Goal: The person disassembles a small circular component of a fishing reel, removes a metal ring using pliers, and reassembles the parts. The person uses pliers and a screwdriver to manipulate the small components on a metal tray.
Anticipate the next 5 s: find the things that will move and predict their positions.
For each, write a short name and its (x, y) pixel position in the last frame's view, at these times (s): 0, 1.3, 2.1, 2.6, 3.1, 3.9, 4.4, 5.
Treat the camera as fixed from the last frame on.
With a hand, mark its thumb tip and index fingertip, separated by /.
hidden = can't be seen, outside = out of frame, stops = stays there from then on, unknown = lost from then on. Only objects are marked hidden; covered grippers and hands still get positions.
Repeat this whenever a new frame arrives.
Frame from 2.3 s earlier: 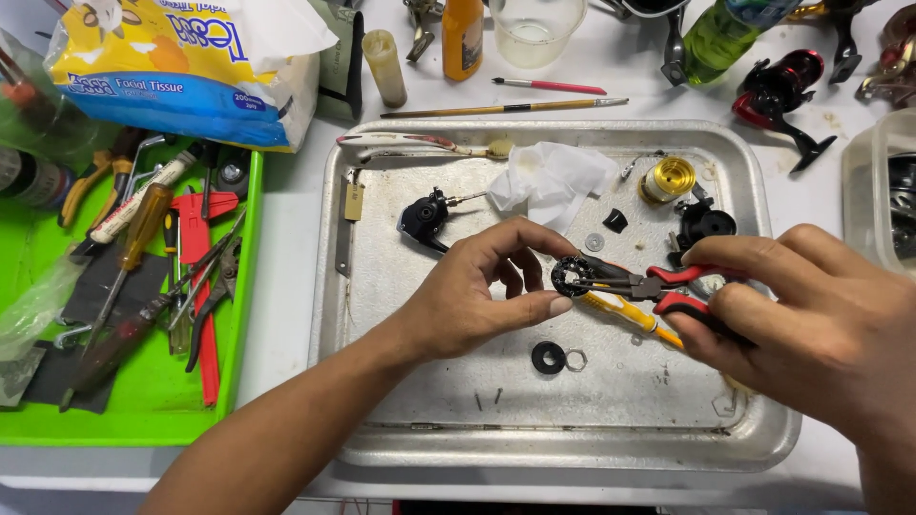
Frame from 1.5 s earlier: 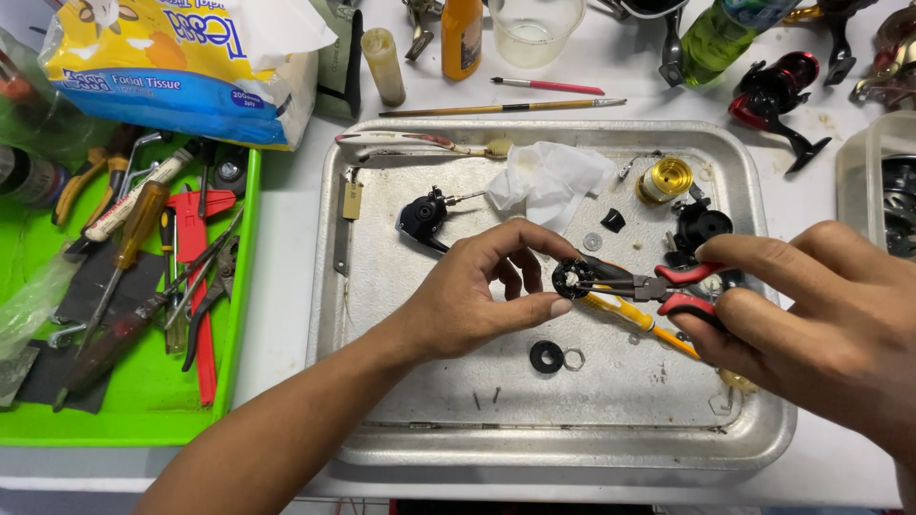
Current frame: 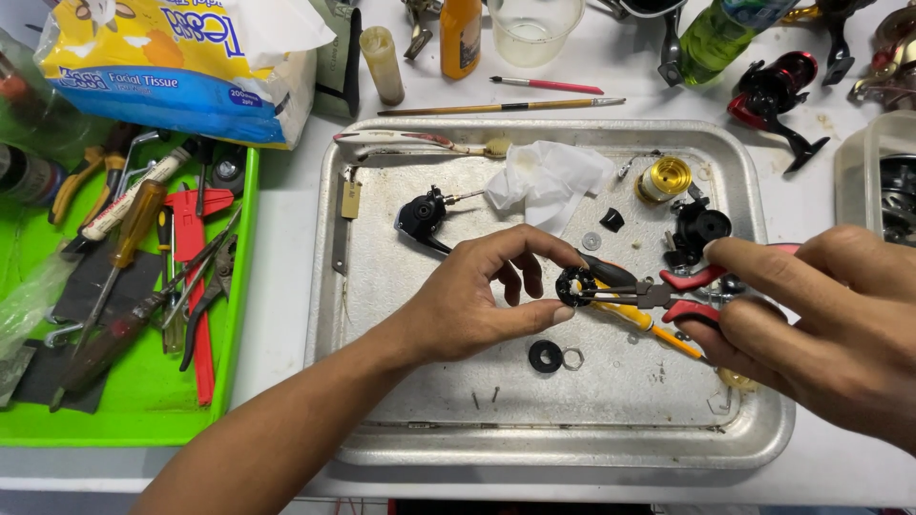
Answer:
black round roller clutch housing: (575, 286) (575, 290) (580, 300) (586, 327) (586, 347) (592, 348) (592, 346) (587, 332)
red-handled needle-nose pliers: (678, 296) (583, 387) (593, 382) stops
left hand: (567, 313)/(579, 269) (567, 315)/(579, 268) (568, 321)/(585, 278) (571, 346)/(591, 305) (571, 362)/(589, 325) (575, 374)/(610, 334) (568, 367)/(603, 331) (568, 355)/(604, 312)
right hand: (690, 321)/(756, 317) (590, 390)/(638, 364) (576, 338)/(628, 280) (596, 338)/(599, 275) (587, 368)/(571, 317) (600, 368)/(588, 323) (598, 365)/(587, 318) (604, 346)/(600, 306)

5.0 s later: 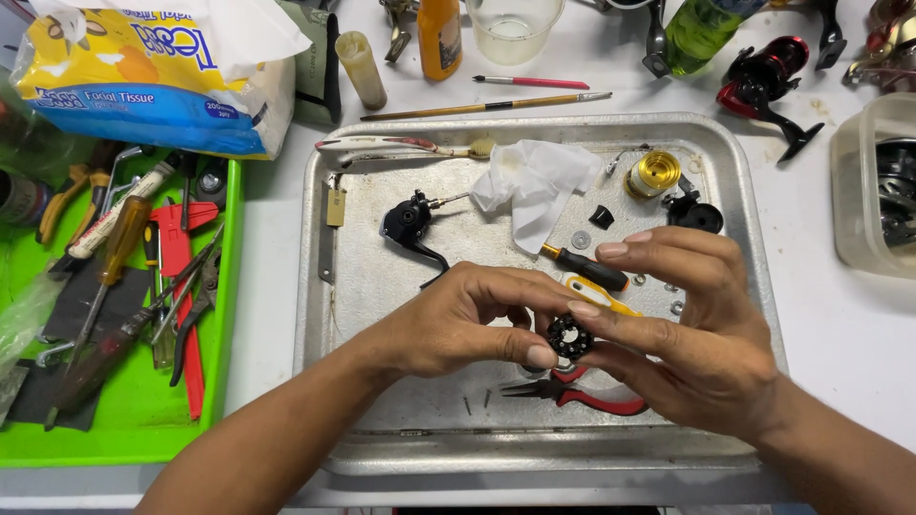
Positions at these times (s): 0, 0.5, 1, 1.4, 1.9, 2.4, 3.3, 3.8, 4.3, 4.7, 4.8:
black round roller clutch housing: (570, 336) (567, 340) (568, 328) (552, 291) (555, 296) (556, 300) (561, 312) (566, 319) (568, 331) stops
small silver metal ring: (561, 359) (561, 359) (561, 359) (561, 359) (563, 355) (564, 357) (631, 325) (573, 322) (573, 329) stops
left hand: (550, 360)/(588, 315) (548, 365)/(586, 322) (549, 353)/(587, 309) (537, 318)/(572, 269) (543, 324)/(578, 275) (541, 325)/(578, 277) (545, 337)/(583, 288) (544, 344)/(580, 298) (547, 351)/(585, 307) stops
right hand: (586, 350)/(580, 310) (585, 349)/(581, 317) (574, 355)/(591, 281) (566, 344)/(569, 335) (570, 357)/(581, 346) (572, 368)/(573, 360) (632, 342)/(631, 307) (564, 340)/(581, 302) (577, 341)/(574, 310) (574, 337)/(568, 308) (574, 340)/(574, 312)

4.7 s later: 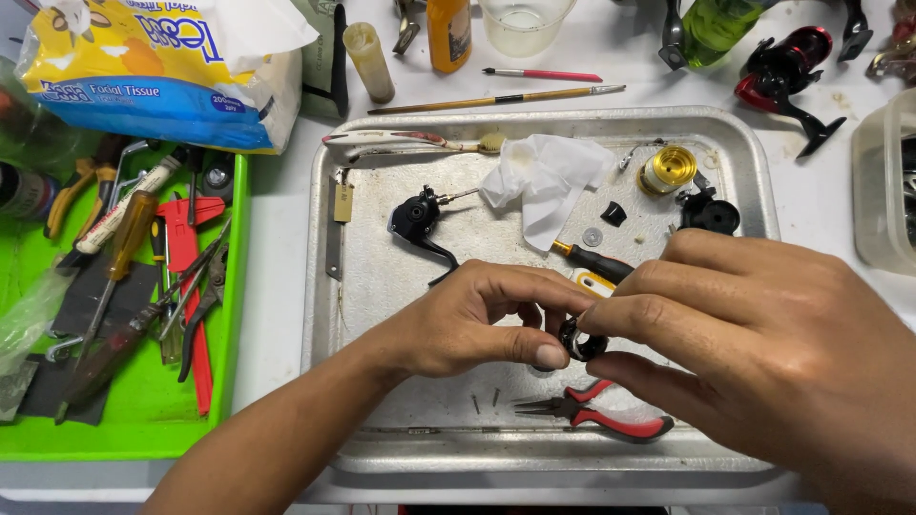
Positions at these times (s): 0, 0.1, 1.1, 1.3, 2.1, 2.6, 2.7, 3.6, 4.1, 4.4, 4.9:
black round roller clutch housing: (582, 338) (584, 337) (569, 331) (565, 329) (577, 321) (587, 331) (587, 332) (595, 338) (595, 343) stops
left hand: (560, 360)/(597, 313) (561, 358)/(597, 313) (545, 346)/(597, 312) (543, 342)/(598, 322) (558, 333)/(609, 311) (563, 338)/(602, 329) (564, 340)/(601, 333) (562, 339)/(611, 325) (569, 346)/(617, 337) stops
right hand: (589, 343)/(582, 314) (588, 346)/(589, 318) (571, 353)/(562, 303) (571, 352)/(562, 306) (597, 351)/(600, 265) (598, 358)/(585, 285) (597, 358)/(583, 295) (599, 371)/(599, 308) (599, 376)/(601, 314) (595, 377)/(602, 312) (584, 396)/(592, 304)

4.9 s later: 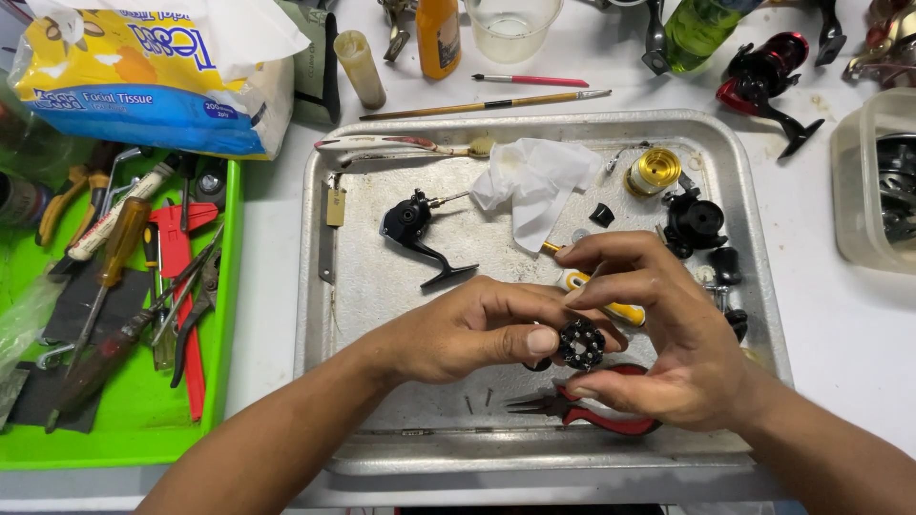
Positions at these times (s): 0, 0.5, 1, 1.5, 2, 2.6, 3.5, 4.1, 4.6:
black round roller clutch housing: (580, 345) (583, 340) (588, 337) (585, 333) (586, 335) (585, 333) (583, 333) (582, 330) (578, 314)
left hand: (554, 342)/(604, 340) (552, 331)/(598, 337) (557, 342)/(605, 338) (558, 337)/(603, 352) (557, 341)/(581, 371) (557, 337)/(568, 368) (558, 357)/(597, 346) (560, 341)/(581, 365) (558, 319)/(558, 355)
right hand: (572, 391)/(578, 301) (584, 373)/(579, 311) (577, 371)/(591, 307) (574, 371)/(587, 302) (576, 380)/(586, 304) (583, 370)/(579, 301) (584, 364)/(586, 304) (580, 368)/(583, 302) (573, 349)/(583, 287)

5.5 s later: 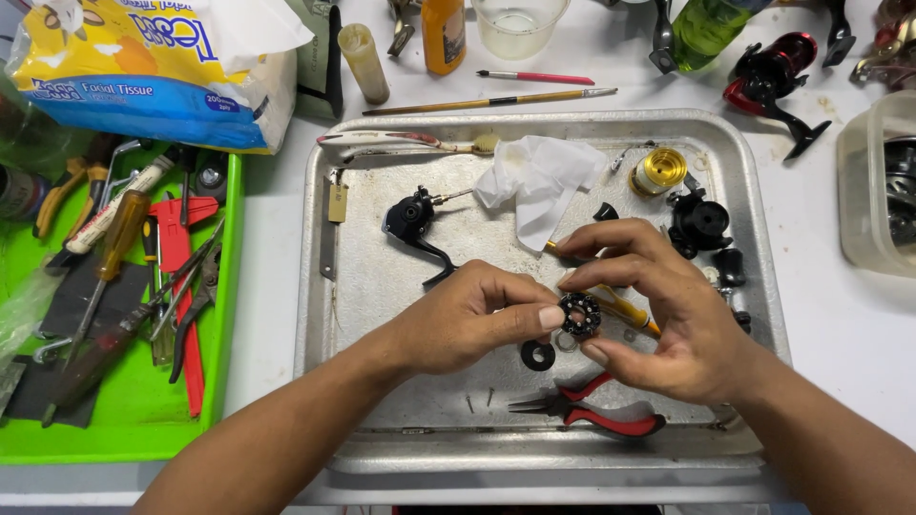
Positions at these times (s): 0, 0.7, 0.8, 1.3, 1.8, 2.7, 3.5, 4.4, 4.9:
black round roller clutch housing: (578, 315) (579, 321) (579, 323) (584, 321) (584, 321) (582, 333) (584, 315) (572, 277) (572, 280)
left hand: (559, 316)/(563, 345) (562, 320)/(557, 350) (561, 321)/(564, 350) (556, 328)/(587, 323) (561, 331)/(586, 328) (558, 330)/(580, 338) (565, 325)/(588, 328) (547, 288)/(571, 286) (549, 291)/(580, 304)
right hand: (586, 348)/(565, 289) (586, 348)/(570, 296) (586, 351)/(572, 297) (586, 353)/(588, 294) (586, 359)/(593, 291) (593, 363)/(583, 307) (583, 348)/(595, 287) (576, 364)/(555, 328) (570, 366)/(567, 344)

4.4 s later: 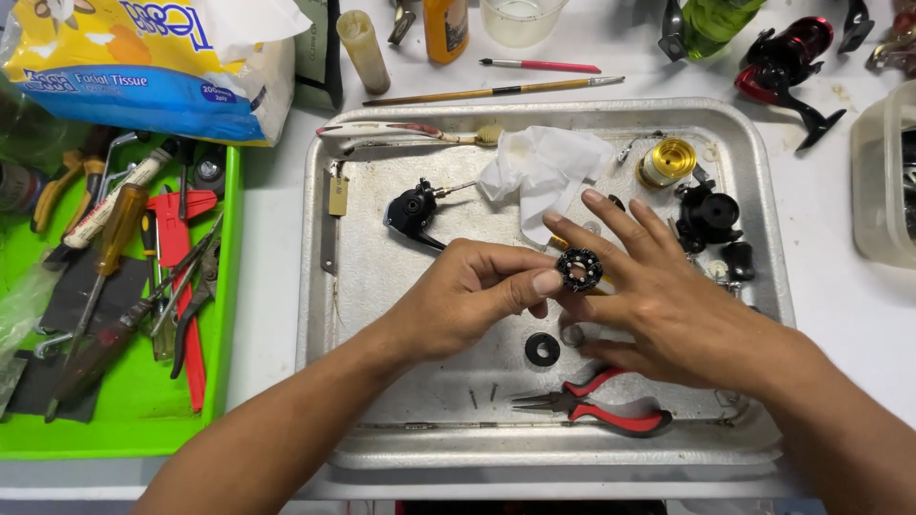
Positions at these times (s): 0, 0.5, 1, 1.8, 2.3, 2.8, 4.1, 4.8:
black round roller clutch housing: (578, 270) (578, 274) (590, 293) (583, 288) (586, 292) (586, 298) (549, 228) (553, 236)
small silver metal ring: (572, 336) (574, 338) (648, 266) (644, 271) (665, 277) (598, 301) (513, 362) (498, 362)
left hand: (553, 282)/(577, 280) (556, 286)/(587, 299) (573, 301)/(594, 320) (563, 298)/(589, 312) (566, 298)/(590, 321) (566, 304)/(592, 324) (533, 242)/(562, 260) (535, 249)/(562, 269)
right hand: (581, 359)/(559, 322) (575, 361)/(572, 339) (673, 328)/(669, 289) (636, 296)/(646, 266) (677, 294)/(667, 254) (616, 328)/(610, 284) (539, 378)/(539, 347) (496, 352)/(518, 351)

